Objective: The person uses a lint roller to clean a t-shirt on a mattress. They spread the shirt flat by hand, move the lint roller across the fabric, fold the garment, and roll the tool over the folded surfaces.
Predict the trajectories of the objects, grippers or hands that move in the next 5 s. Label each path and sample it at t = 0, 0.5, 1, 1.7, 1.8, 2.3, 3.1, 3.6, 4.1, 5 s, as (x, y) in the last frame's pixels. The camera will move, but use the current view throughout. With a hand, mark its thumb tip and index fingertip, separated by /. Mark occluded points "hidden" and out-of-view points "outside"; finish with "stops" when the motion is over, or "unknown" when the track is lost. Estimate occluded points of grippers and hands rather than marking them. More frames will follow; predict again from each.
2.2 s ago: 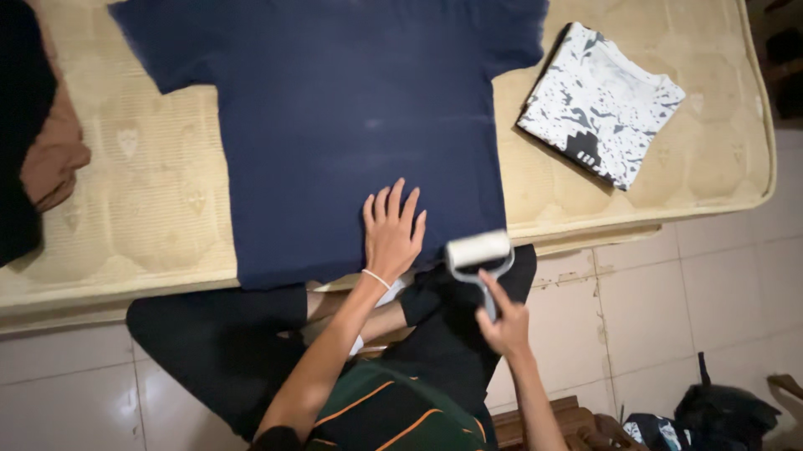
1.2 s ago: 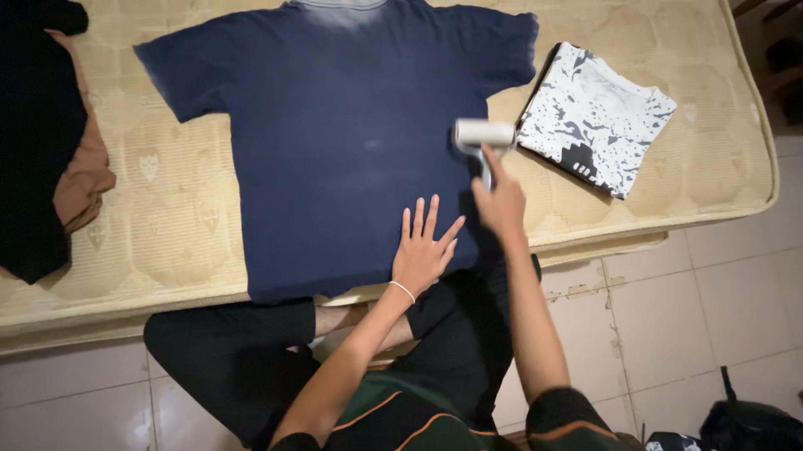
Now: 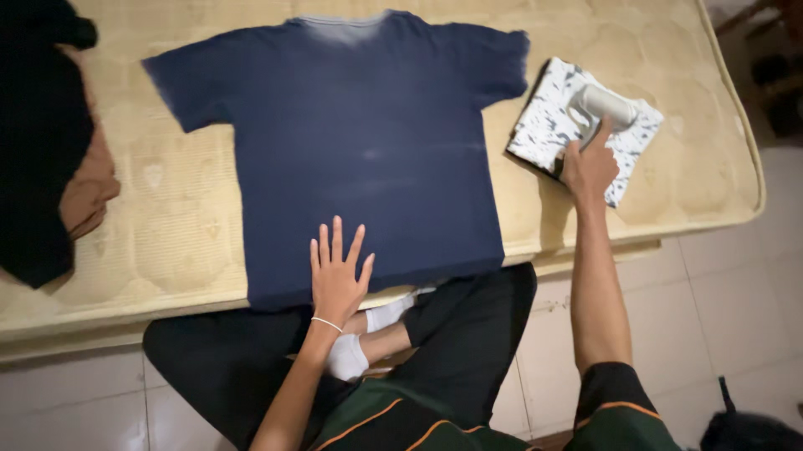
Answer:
navy blue t-shirt: (361, 155) (361, 155) (361, 155) (361, 155) (361, 155) (361, 155) (361, 155) (361, 158) (345, 156) (335, 168)
left hand: (369, 257)/(358, 226) (340, 205)/(331, 187) (276, 216)/(255, 189) (323, 194)/(308, 164) (295, 190)/(278, 162) (344, 120)/(331, 106) (514, 66)/(527, 27) (483, 8)/(482, 17) outside (334, 77)/(299, 33)
right hand: (574, 141)/(613, 115) (377, 186)/(389, 151) (428, 200)/(441, 174) (373, 197)/(378, 168) (410, 193)/(419, 166) (491, 201)/(511, 190) (502, 205)/(510, 199) (499, 219)/(501, 225) (442, 213)/(449, 212) (379, 269)/(397, 262)

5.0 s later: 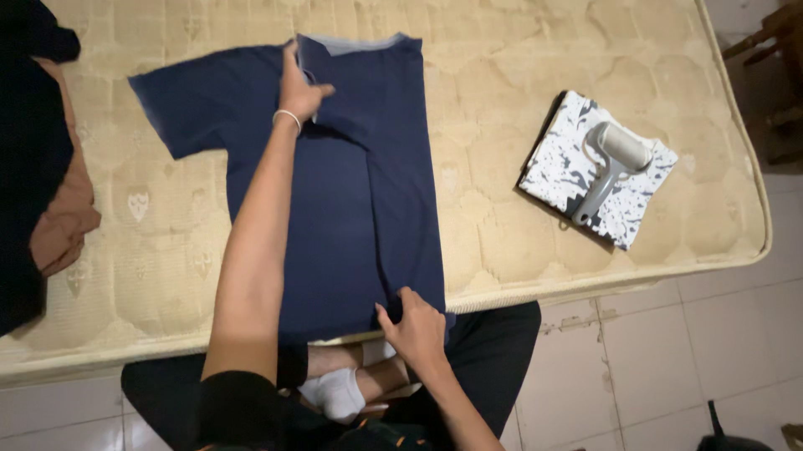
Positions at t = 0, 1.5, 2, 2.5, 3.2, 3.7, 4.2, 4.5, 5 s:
grey and white lint roller: (615, 165) (615, 165) (615, 165) (507, 252) (397, 239) (388, 196) (401, 173) (393, 114) (387, 44)
navy blue t-shirt: (334, 188) (332, 175) (321, 177) stops
left hand: (334, 91)/(298, 42) (393, 337)/(379, 322) (382, 338)/(371, 328) (388, 326)/(371, 313) (371, 304)/(366, 305) (394, 307)/(407, 278) (406, 246)/(403, 215) (404, 241)/(398, 209) (404, 241)/(408, 214)
right hand: (379, 303)/(399, 296) (438, 323)/(428, 319) (576, 191)/(604, 193) (508, 285)/(522, 261) (400, 281)/(410, 244) (393, 231)/(401, 195) (408, 203)/(412, 169) (400, 137)/(402, 109) (392, 61)/(398, 33)

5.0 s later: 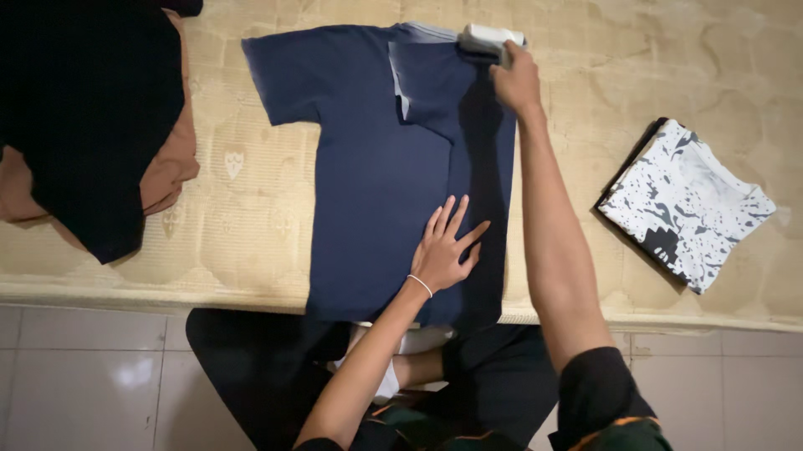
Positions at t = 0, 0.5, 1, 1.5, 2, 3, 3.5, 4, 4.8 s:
grey and white lint roller: (497, 48) (503, 81) (468, 100) (442, 40) (421, 42) (498, 100) (522, 28) (501, 63) (480, 191)
left hand: (478, 248)/(489, 222) (478, 247)/(488, 223) (481, 248)/(491, 223) (478, 247)/(487, 222) (477, 247)/(482, 225) (478, 247)/(486, 223) (474, 245)/(482, 221) (474, 247)/(483, 222) (478, 300)/(465, 258)
right hand: (499, 66)/(511, 39) (509, 105)/(520, 76) (492, 116)/(489, 84) (450, 74)/(456, 39) (428, 69)/(430, 38) (497, 116)/(508, 91) (517, 51)/(535, 25) (495, 89)/(509, 63) (470, 222)/(491, 189)

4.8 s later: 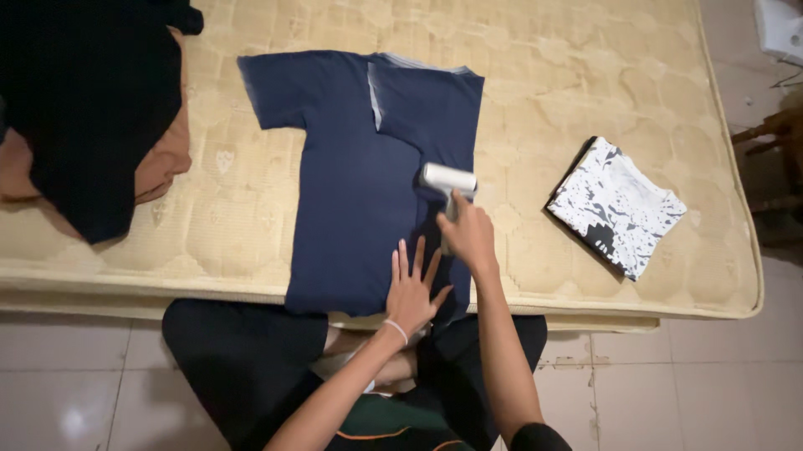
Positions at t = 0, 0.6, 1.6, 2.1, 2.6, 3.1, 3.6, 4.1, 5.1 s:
grey and white lint roller: (448, 189) (437, 271) (445, 307) (454, 209) (446, 339) (435, 328) (467, 341) (463, 221) (458, 168)
left hand: (451, 286)/(437, 248) (415, 310)/(402, 302) (405, 328)/(395, 326) (406, 316)/(398, 316) (427, 267)/(422, 255) (426, 297)/(418, 260) (410, 319)/(415, 266) (429, 297)/(410, 263) (424, 277)/(420, 249)
right hand: (440, 215)/(456, 188) (430, 302)/(445, 272) (436, 342)/(451, 314) (449, 247)/(462, 214) (444, 380)/(455, 350) (435, 358)/(441, 328) (474, 391)/(475, 352) (455, 255)/(469, 226) (451, 194)/(465, 170)

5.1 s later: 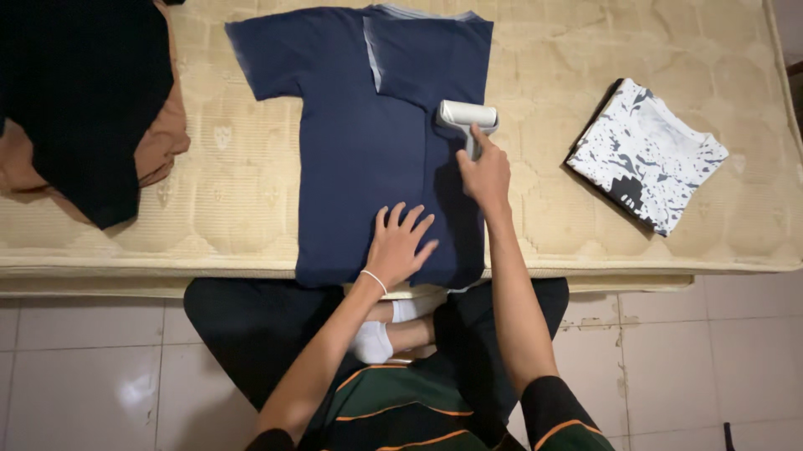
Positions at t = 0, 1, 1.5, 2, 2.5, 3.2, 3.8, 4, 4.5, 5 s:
grey and white lint roller: (467, 125) (469, 118) (460, 217) (458, 97) (462, 113) (565, 103) (561, 117) (564, 116) stops
navy blue t-shirt: (393, 143) (393, 143) (393, 143) (393, 143) (393, 143) (393, 143) (390, 157) (387, 160) (386, 161) (395, 147)
left hand: (433, 243)/(428, 214) (429, 153)/(428, 140) (422, 155)/(426, 137) (430, 161)/(424, 135) (430, 162)/(428, 152) (429, 163)/(426, 152) (393, 59)/(359, 54) (397, 61)/(370, 58) (457, 61)/(452, 53) (467, 122)/(455, 92)
right hand: (460, 154)/(474, 126) (464, 152)/(476, 122) (463, 251)/(470, 216) (453, 125)/(465, 100) (457, 133)/(470, 111) (545, 125)/(567, 107) (537, 143)/(565, 125) stops

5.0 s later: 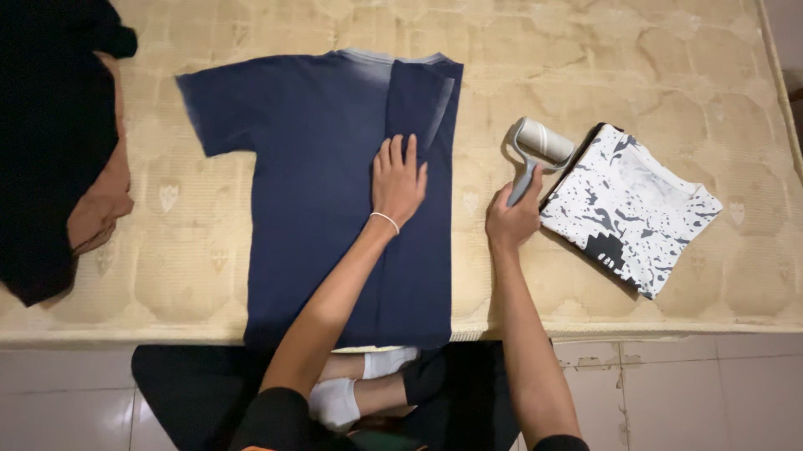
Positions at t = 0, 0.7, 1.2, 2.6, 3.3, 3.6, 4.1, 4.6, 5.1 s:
grey and white lint roller: (538, 153) (537, 153) (408, 152) (425, 84) (403, 139) (408, 96) (527, 106) (526, 123) (526, 123)
left hand: (430, 164)/(416, 133) (414, 175)/(400, 146) (410, 181)/(404, 152) (410, 178)/(404, 149) (409, 184)/(402, 156) (408, 182)/(401, 155) (405, 180)/(401, 153) (406, 177)/(403, 150) (361, 298)/(358, 265)
right hand: (511, 185)/(541, 164) (513, 182)/(543, 160) (400, 175)/(420, 145) (428, 104)/(443, 77) (396, 174)/(414, 137) (400, 130)/(415, 100) (505, 131)/(533, 108) (408, 205)/(421, 176) (396, 226)/(411, 195)

